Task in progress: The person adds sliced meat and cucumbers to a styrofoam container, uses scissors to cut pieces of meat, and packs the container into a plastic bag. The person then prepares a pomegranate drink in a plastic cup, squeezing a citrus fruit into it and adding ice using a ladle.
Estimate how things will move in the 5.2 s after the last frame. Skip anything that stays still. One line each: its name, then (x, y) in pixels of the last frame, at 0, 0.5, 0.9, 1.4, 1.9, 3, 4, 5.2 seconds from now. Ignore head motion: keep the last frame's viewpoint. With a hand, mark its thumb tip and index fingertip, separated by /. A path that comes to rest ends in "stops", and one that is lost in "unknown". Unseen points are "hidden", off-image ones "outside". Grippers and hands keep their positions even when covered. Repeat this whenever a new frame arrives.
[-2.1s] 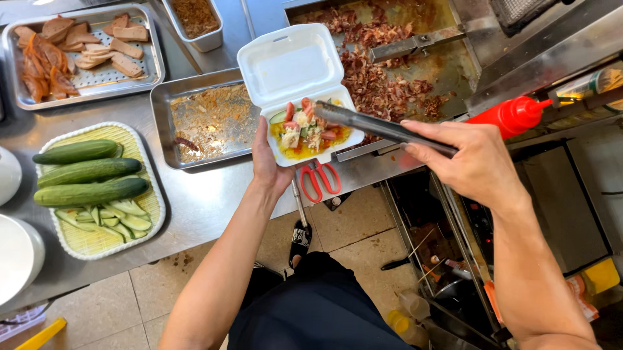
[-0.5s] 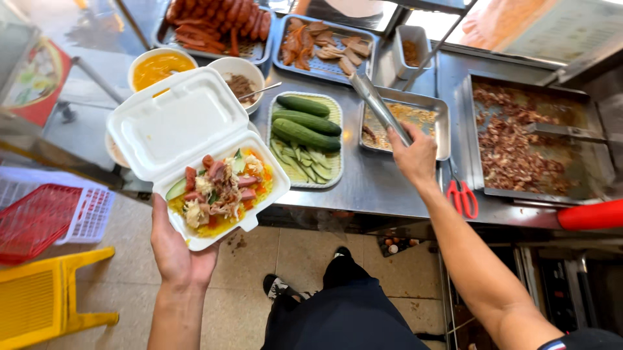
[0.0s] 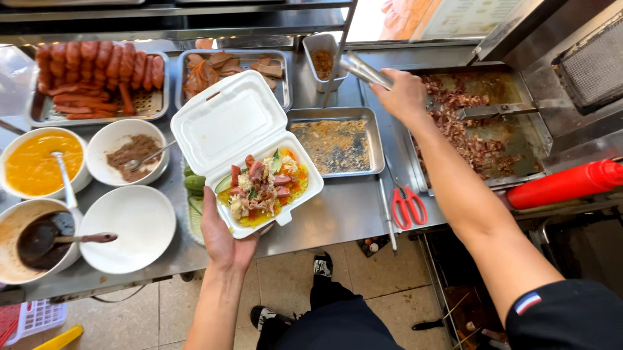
white styrofoam clamshell container: (245, 154) (268, 128) (272, 125) (280, 121) (293, 127) (155, 220) outside outside
metal tongs: (368, 73) (349, 48) (361, 41) (372, 54) (365, 144) (326, 187) outside outside
ladle with brown handle: (66, 239) (66, 239) (66, 239) (66, 239) (66, 239) (66, 239) outside outside
left hand: (208, 190)/(235, 168) (237, 159)/(261, 140) (244, 153)/(265, 136) (251, 144)/(276, 127) (264, 149)/(291, 133) (122, 278)/(154, 234) outside outside
right hand: (371, 85)/(381, 71) (336, 64)/(341, 57) (345, 68)/(348, 57) (368, 75)/(370, 62) (386, 164)/(378, 139) (355, 183)/(361, 164) (26, 253)/(28, 238) outside

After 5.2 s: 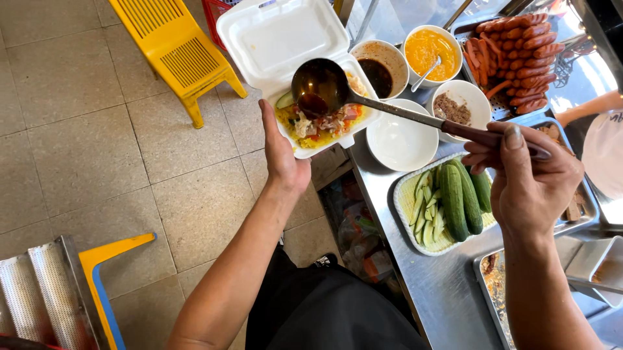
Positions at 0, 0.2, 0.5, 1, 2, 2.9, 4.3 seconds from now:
white styrofoam clamshell container: (297, 78) (282, 79) (261, 76) (285, 77) (464, 190) outside outside
ladle with brown handle: (409, 115) (418, 81) (444, 85) (416, 125) hidden (442, 125) (442, 125)
left hand: (262, 105)/(290, 88) (244, 109)/(278, 83) (218, 108)/(250, 84) (244, 101)/(283, 79) (396, 164)/(422, 182) outside outside
right hand: (515, 131)/(493, 129) (540, 120)/(518, 113) (570, 143)/(549, 133) (531, 184)/(524, 171) (493, 186)/(481, 175) outside outside/(524, 332)

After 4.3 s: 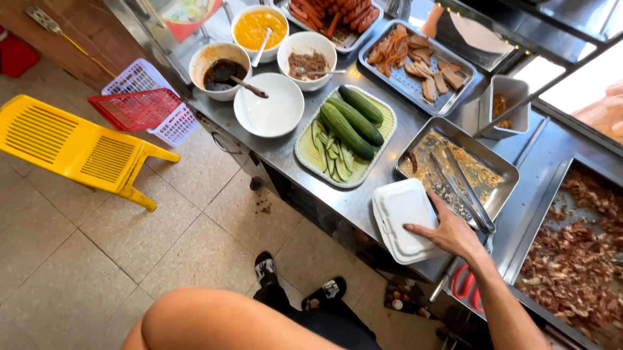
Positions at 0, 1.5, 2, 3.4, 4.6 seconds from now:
white styrofoam clamshell container: (407, 220) (446, 190) stops
thin translucent plastic carrier bag: hidden outside outside (464, 165) (398, 95)
large clear plastic bag: hidden outside outside (507, 50) (553, 75)
crumpled whitish plastic bag: hidden outside outside (505, 164) (418, 94)
left hand: (569, 265)/outside (202, 32)/(205, 35) outside (433, 44)/(440, 53) (401, 122)/(453, 133)
right hand: (407, 227)/(431, 187) outside outside (480, 147)/(485, 144) (573, 124)/(560, 121)

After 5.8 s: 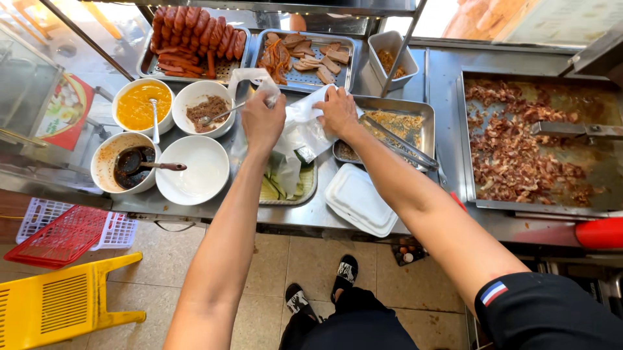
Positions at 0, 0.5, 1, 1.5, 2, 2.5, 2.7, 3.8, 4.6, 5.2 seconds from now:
white styrofoam clamshell container: (361, 199) (361, 199) (361, 199) (361, 199) (361, 199) (361, 199) (361, 199) (361, 199) (371, 178) (346, 213)
thin translucent plastic carrier bag: (304, 122) (300, 92) (227, 64) (215, 98) (240, 123) (352, 170) (361, 193) (332, 204) (300, 266) (263, 219)
large clear plastic bag: (265, 146) (282, 143) stops
crumpled whitish plastic bag: (319, 115) (320, 115) (332, 108) (294, 110) (323, 99) stops
left hand: (285, 96)/(271, 95) (282, 73)/(280, 82) (182, 63)/(195, 53) (183, 102)/(194, 96) (238, 123)/(240, 116) (352, 187)/(358, 181) (363, 178)/(368, 179) (304, 178)/(293, 191) (243, 234)/(245, 232) (232, 196)/(224, 193)
right hand: (319, 120)/(313, 105) (309, 68)/(308, 60) (298, 109)/(299, 106) (306, 85)/(308, 86) (291, 101)/(283, 78) (377, 118)/(382, 133) (412, 119)/(394, 116) (343, 217)/(356, 157) (362, 169)/(371, 150) (362, 211)/(349, 214)

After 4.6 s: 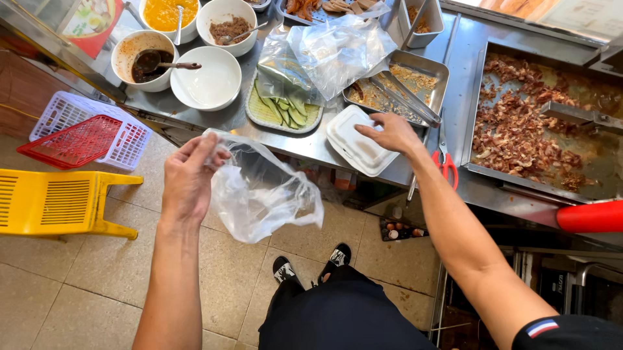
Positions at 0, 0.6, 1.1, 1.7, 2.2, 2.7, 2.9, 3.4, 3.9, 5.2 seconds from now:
white styrofoam clamshell container: (360, 141) (321, 163) (256, 100) (368, 156) (404, 131) stops
thin translucent plastic carrier bag: (261, 190) (239, 135) (263, 112) (369, 161) (411, 160) stops
left hand: (214, 140)/(217, 141) (212, 101)/(207, 98) (231, 178)/(234, 157) (354, 154)/(335, 120) (457, 119)/(446, 101) outside outside outside outside outside
right hand: (354, 130)/(370, 117) (339, 164)/(328, 168) (271, 116)/(255, 108) (356, 168)/(356, 164) (437, 178)/(422, 174) outside unknown

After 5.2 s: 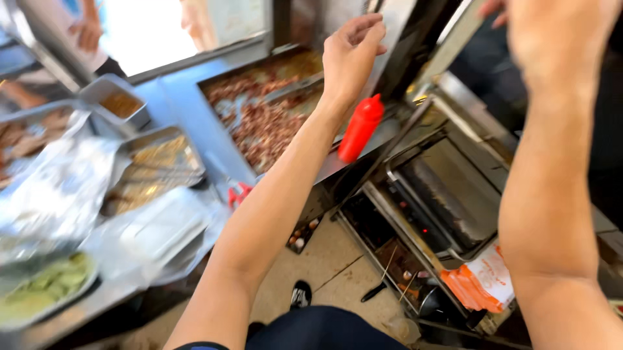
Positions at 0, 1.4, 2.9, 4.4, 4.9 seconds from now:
thin translucent plastic carrier bag: (156, 238) (126, 330) hidden hidden hidden
left hand: (374, 28)/(374, 20) (106, 305)/(78, 284) unknown
right hand: (424, 22)/(425, 29) (150, 300)/(149, 292) unknown

